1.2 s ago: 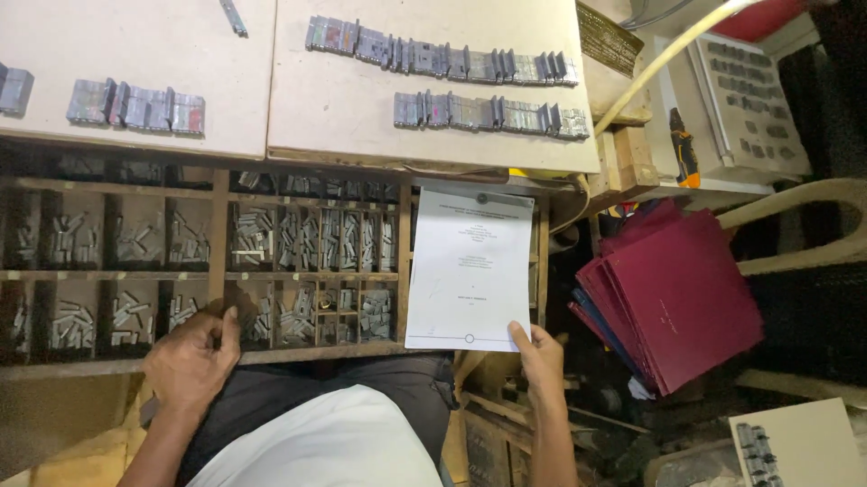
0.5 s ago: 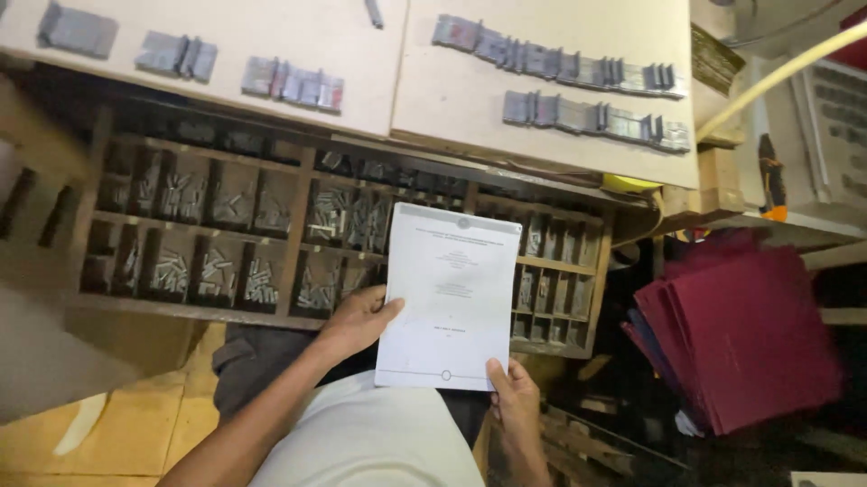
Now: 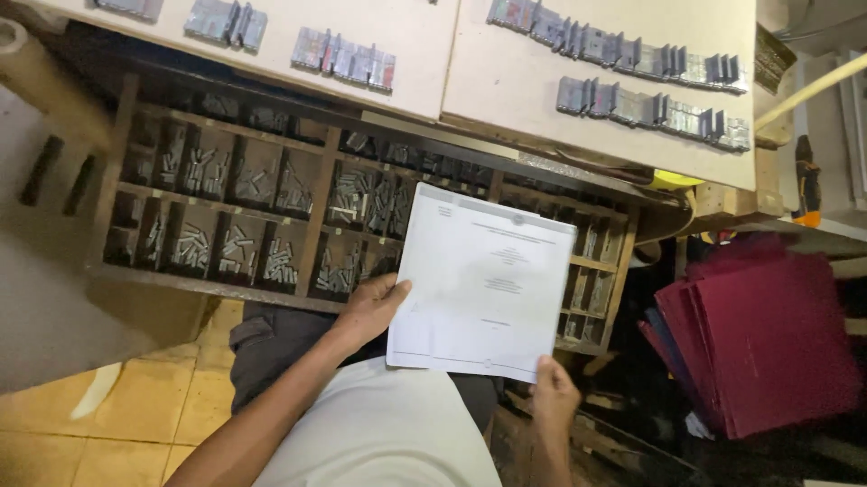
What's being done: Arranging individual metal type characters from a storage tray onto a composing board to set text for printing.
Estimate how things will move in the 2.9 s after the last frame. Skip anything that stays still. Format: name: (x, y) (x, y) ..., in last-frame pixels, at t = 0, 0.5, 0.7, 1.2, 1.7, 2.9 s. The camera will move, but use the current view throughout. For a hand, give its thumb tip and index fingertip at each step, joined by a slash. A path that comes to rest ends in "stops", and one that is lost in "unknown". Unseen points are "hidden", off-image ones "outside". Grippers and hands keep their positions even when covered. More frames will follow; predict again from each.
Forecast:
stack of printed white paper sheets: (480, 284) (492, 287) (492, 287) (497, 288) (497, 285) (507, 290)
left hand: (407, 284)/(402, 280) (413, 285)/(419, 288) (418, 288)/(419, 282) (410, 288)/(409, 282) stops
right hand: (544, 359)/(537, 357) (571, 368)/(564, 368) (566, 365)/(563, 367) (568, 371)/(563, 372) (550, 362)/(544, 361) (572, 373)/(566, 372)

